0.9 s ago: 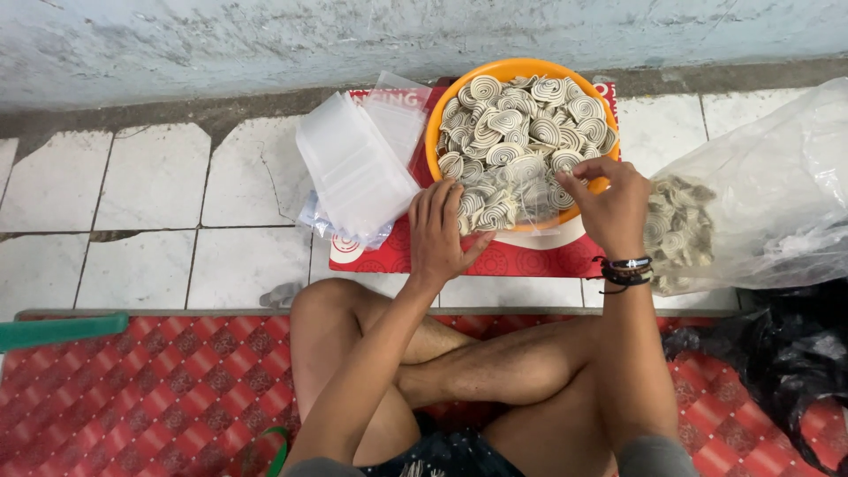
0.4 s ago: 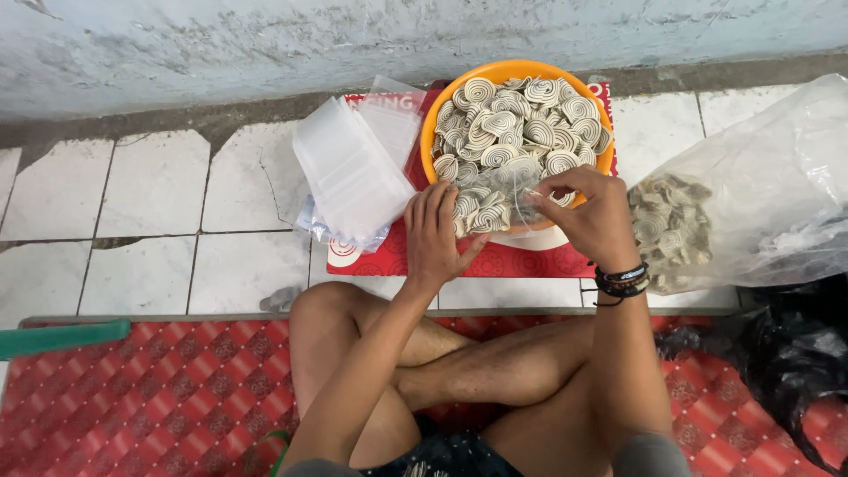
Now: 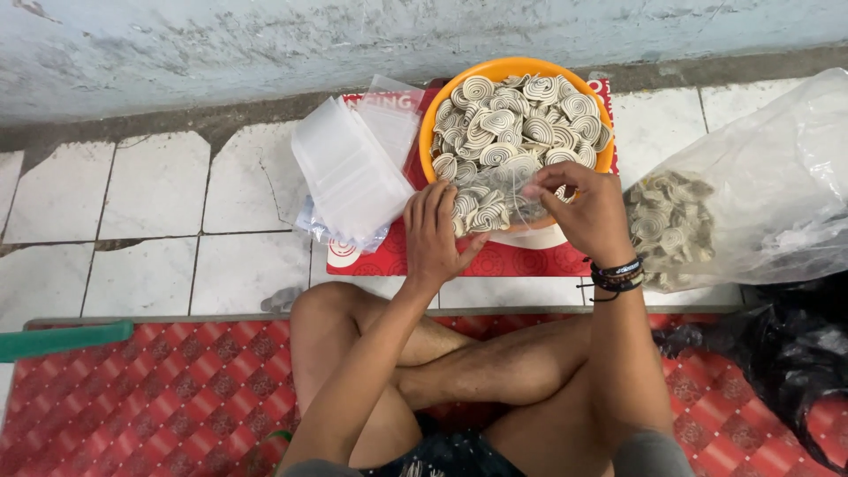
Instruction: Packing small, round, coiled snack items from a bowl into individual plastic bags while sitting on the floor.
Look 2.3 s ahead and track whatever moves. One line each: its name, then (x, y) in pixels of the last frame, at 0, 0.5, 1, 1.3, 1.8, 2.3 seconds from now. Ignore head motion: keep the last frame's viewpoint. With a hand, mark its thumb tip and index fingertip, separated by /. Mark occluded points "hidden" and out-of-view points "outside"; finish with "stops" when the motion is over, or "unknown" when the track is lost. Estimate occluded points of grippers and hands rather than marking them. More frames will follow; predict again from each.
right hand: (533, 195)/(533, 182) (551, 177)/(530, 191) (537, 185)/(508, 200) (528, 188)/(507, 197) (580, 150)/(561, 159) (543, 161)/(545, 156)

